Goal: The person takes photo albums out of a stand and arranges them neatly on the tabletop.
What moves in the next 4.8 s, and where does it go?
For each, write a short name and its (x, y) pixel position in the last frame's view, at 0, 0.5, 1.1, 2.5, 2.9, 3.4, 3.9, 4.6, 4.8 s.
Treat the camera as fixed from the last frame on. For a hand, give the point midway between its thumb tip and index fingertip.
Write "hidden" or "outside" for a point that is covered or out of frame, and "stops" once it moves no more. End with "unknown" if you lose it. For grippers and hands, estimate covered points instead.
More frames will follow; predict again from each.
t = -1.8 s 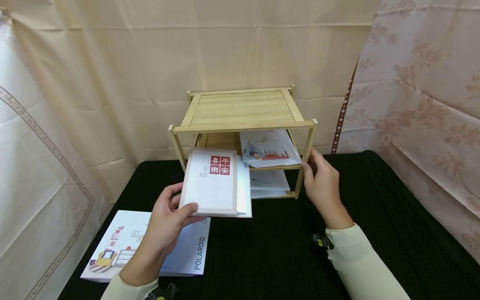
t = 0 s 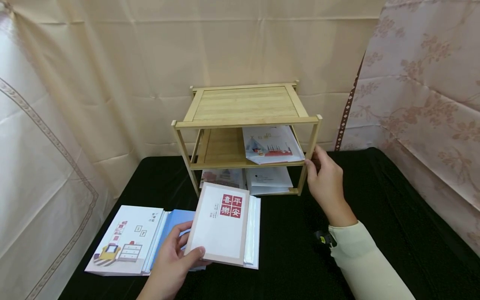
beige-bordered album with red Chinese characters: (223, 223) (225, 231) (227, 237) (229, 241) stops
left hand: (200, 233) (206, 243) (209, 248) (214, 256) (212, 255) (215, 250) (223, 233) (231, 198) (234, 187)

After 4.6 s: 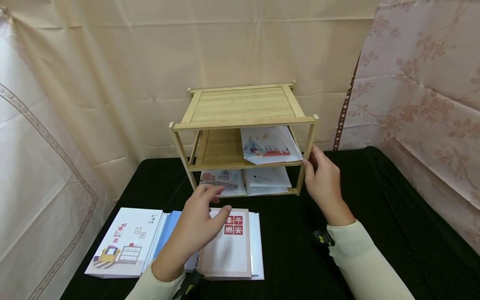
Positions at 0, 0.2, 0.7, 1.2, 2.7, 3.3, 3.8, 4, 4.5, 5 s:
white album with blue tent illustration: (269, 143) (269, 143) (269, 143) (269, 143) (273, 142) (273, 143) (270, 146) (267, 147) (262, 150) (255, 156)
left hand: (229, 198) (232, 187) (233, 162) (238, 153) (256, 145) (259, 141) (249, 143) (246, 145) (241, 151) (236, 158)

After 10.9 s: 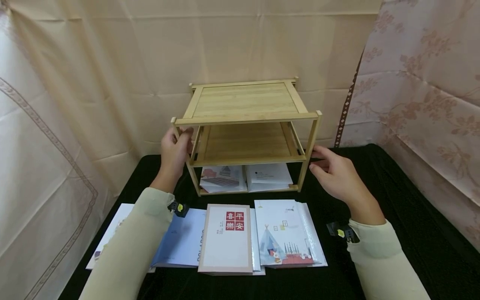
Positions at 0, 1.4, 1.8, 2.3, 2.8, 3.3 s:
left hand: (190, 132) (192, 120) stops
right hand: (311, 153) (292, 176) (289, 175) (285, 174) (280, 175) (278, 177)

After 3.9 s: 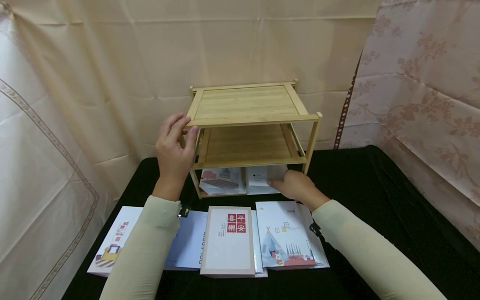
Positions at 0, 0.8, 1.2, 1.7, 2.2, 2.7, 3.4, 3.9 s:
plain white album with black lettering: hidden (265, 178) (266, 179) (269, 181) (274, 184) (280, 191) (294, 206) (309, 216)

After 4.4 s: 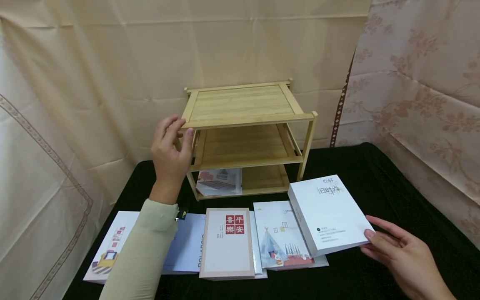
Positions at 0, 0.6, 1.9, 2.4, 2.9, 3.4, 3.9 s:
plain white album with black lettering: hidden (349, 220) (343, 227) (340, 228) (335, 225) stops

